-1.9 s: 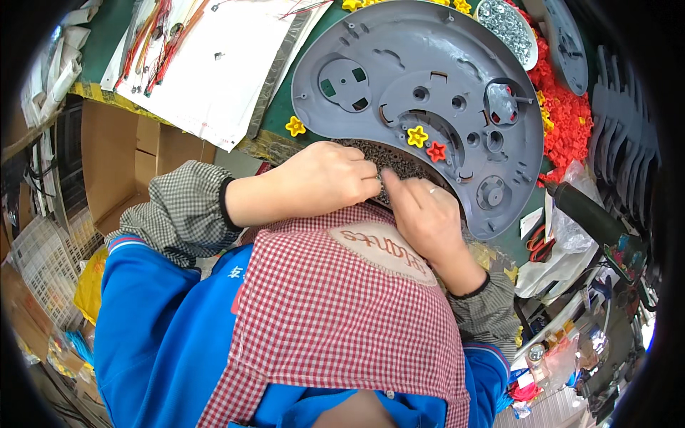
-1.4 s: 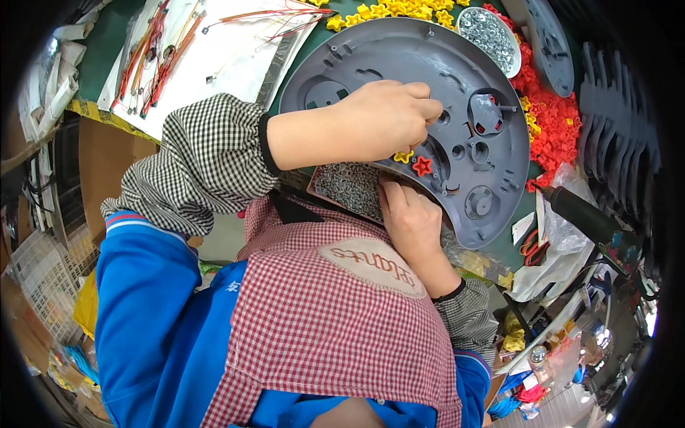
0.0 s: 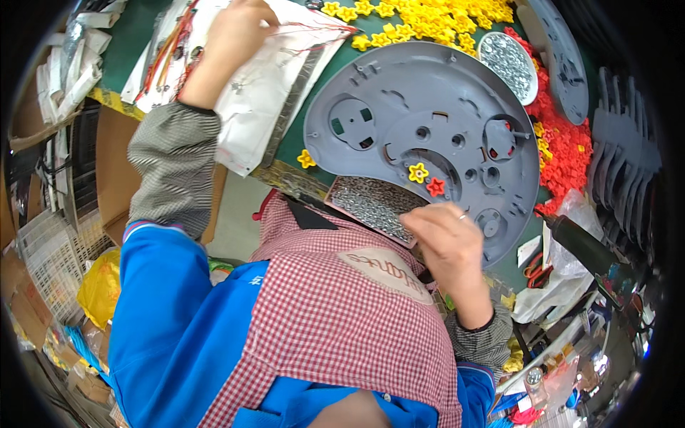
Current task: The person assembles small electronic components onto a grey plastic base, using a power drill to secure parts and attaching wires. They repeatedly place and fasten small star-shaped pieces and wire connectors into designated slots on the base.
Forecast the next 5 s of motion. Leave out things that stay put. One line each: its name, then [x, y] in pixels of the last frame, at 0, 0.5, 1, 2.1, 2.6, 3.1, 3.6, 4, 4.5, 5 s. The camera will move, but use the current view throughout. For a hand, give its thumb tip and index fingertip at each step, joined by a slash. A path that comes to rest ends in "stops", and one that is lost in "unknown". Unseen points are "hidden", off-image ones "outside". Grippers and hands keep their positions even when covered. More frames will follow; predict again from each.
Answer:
dark green power screwdriver: [591, 257] [591, 257] [603, 253] [485, 279] [513, 305] [521, 308] [550, 289] [552, 283] [547, 284] [535, 277]
wire harness with orange circuit board: [300, 30] [338, 34] [446, 64] [345, 111] [345, 125] [346, 125] [359, 116] [363, 116] stops
right hand: [415, 225]/[412, 217] [447, 190]/[452, 182] [538, 227]/[550, 225] [440, 265]/[499, 206] [501, 343]/[563, 245] [505, 351]/[566, 251] [535, 307]/[591, 220] [536, 306]/[589, 221] [525, 281]/[577, 218] [503, 255]/[559, 193]

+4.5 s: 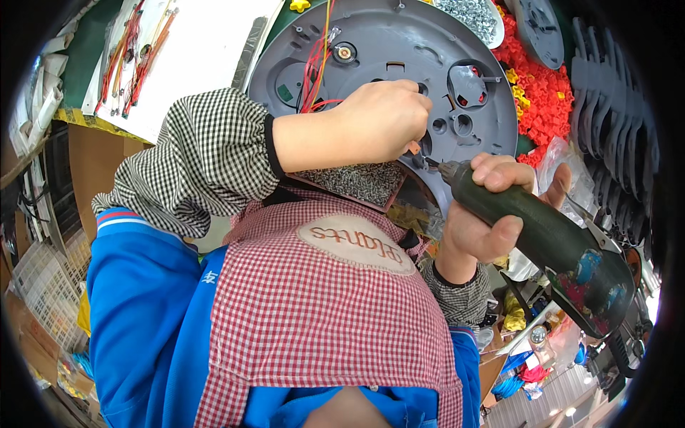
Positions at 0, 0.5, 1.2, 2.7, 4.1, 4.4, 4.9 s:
dark green power screwdriver: [541, 233] [526, 227] [537, 161] [523, 200] [534, 255] [531, 255] [539, 212]
wire harness with orange circuit board: [315, 80] [315, 79] [320, 60] [328, 47] [318, 87] stops
left hand: [409, 144]/[408, 139] [405, 146]/[406, 138] [378, 122]/[381, 116] [369, 124]/[370, 112] [364, 183]/[369, 171] [372, 178]/[381, 167] [371, 158]/[393, 123]
right hand: [514, 233]/[566, 159] [483, 205]/[540, 134] [494, 140]/[531, 74] [480, 200]/[522, 96] [515, 323]/[572, 168] [507, 331]/[571, 166] [521, 283]/[565, 112]

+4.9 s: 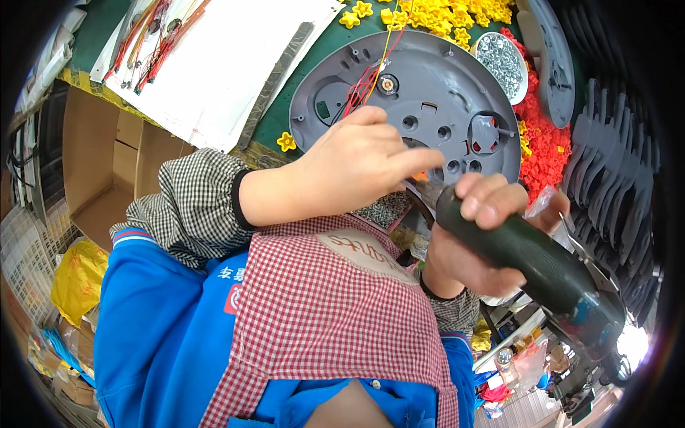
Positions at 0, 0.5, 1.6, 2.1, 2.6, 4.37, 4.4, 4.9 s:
dark green power screwdriver: [530, 259] [499, 210] [538, 255] [510, 224] [524, 243] [523, 254] stops
wire harness with orange circuit board: [364, 91] [377, 81] stops
left hand: [391, 185]/[419, 160] [376, 174]/[391, 148] [395, 181]/[399, 167] [376, 178]/[391, 150] [376, 174]/[391, 147] unknown
right hand: [513, 314]/[569, 191] [452, 215]/[494, 122] [525, 312]/[579, 190] [472, 241]/[519, 134] [508, 267]/[552, 172] [500, 271]/[541, 192] [501, 273]/[542, 194] [494, 265]/[536, 191]

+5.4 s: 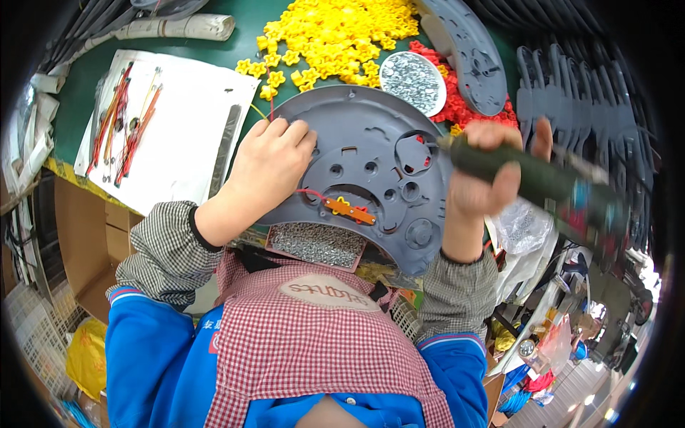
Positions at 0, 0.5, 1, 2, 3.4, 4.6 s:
dark green power screwdriver: [535, 182] [527, 87] [561, 177] [533, 248] [528, 249] [523, 253]
wire harness with orange circuit board: [310, 193] [307, 194] [316, 163] [332, 148] [356, 194] [326, 147]
left hand: [298, 160]/[306, 134] [317, 171]/[323, 162] [401, 194]/[410, 186] [407, 197]/[415, 190] [406, 110]/[417, 100] [402, 198]/[414, 181]
right hand: [511, 172]/[537, 112] [477, 72]/[487, 56] [558, 173]/[570, 125] [522, 279]/[543, 197] [519, 273]/[543, 198] [517, 288]/[543, 190]

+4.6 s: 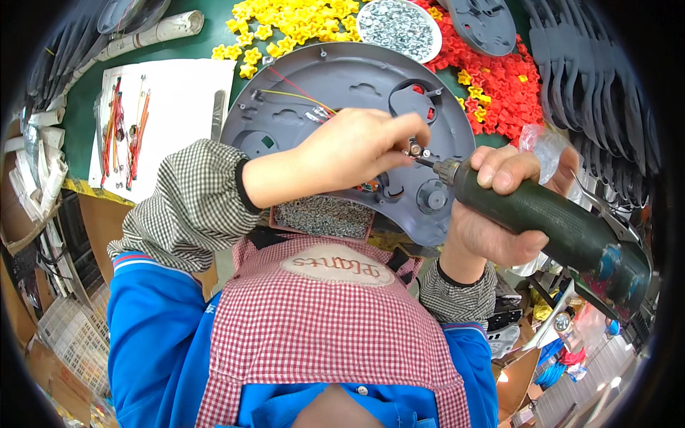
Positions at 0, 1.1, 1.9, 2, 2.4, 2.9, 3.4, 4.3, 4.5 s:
dark green power screwdriver: [548, 225] [523, 189] [567, 189] stops
wire harness with orange circuit board: [319, 112] [376, 173] [352, 161] [368, 162] [392, 152] [388, 163] [358, 161] [361, 165] [362, 166]
left hand: [408, 158]/[418, 137] [383, 145]/[386, 134] [350, 172]/[376, 135] [362, 172]/[383, 134] [392, 157]/[394, 155] [378, 158]/[377, 160] [332, 157]/[323, 135] [347, 199]/[333, 137] [348, 200]/[333, 137]
right hand: [542, 271]/[572, 140] [475, 184]/[505, 98] [393, 179]/[400, 154] [365, 168]/[370, 153] [403, 141]/[404, 134] [401, 139]/[387, 127] [362, 141]/[353, 132] [380, 132]/[369, 123] [378, 135]/[368, 124]

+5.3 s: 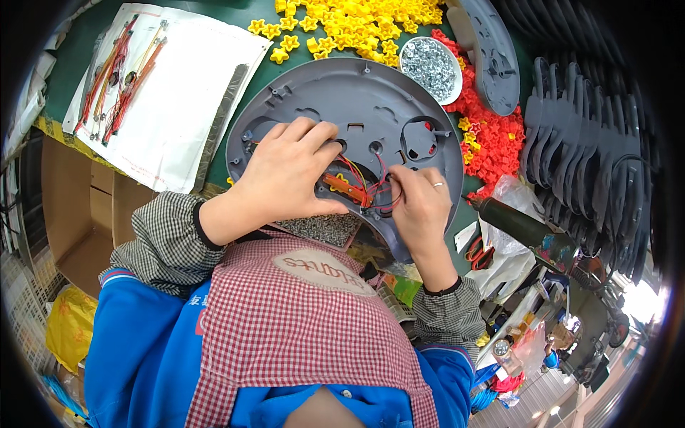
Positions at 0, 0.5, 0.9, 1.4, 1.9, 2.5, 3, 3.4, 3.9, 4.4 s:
grey crescent plastic base: [492, 53] [492, 53] [485, 30] [484, 30] [450, 36] [360, 134] stops
wire harness with orange circuit board: [362, 187] [352, 177] hidden hidden hidden hidden hidden hidden hidden hidden
yellow plastic star: hidden hidden hidden hidden [284, 3] [337, 181] [343, 181] stops
left hand: [337, 207]/[335, 146] [276, 194]/[281, 184] outside [275, 13]/[282, 1] [279, 9]/outside [335, 177]/[334, 171] [324, 201]/[337, 182] [328, 200]/[342, 183] [302, 241]/[316, 226] [322, 252]/[349, 212]
right hand: [398, 185]/[392, 170] [456, 156]/[469, 138] [486, 121]/[488, 111] [478, 96]/[484, 83] [457, 170]/[463, 157] [468, 130]/[469, 125] [475, 126]/[478, 121] [371, 200]/[368, 190] [367, 212]/[357, 192] [370, 212]/[362, 193]

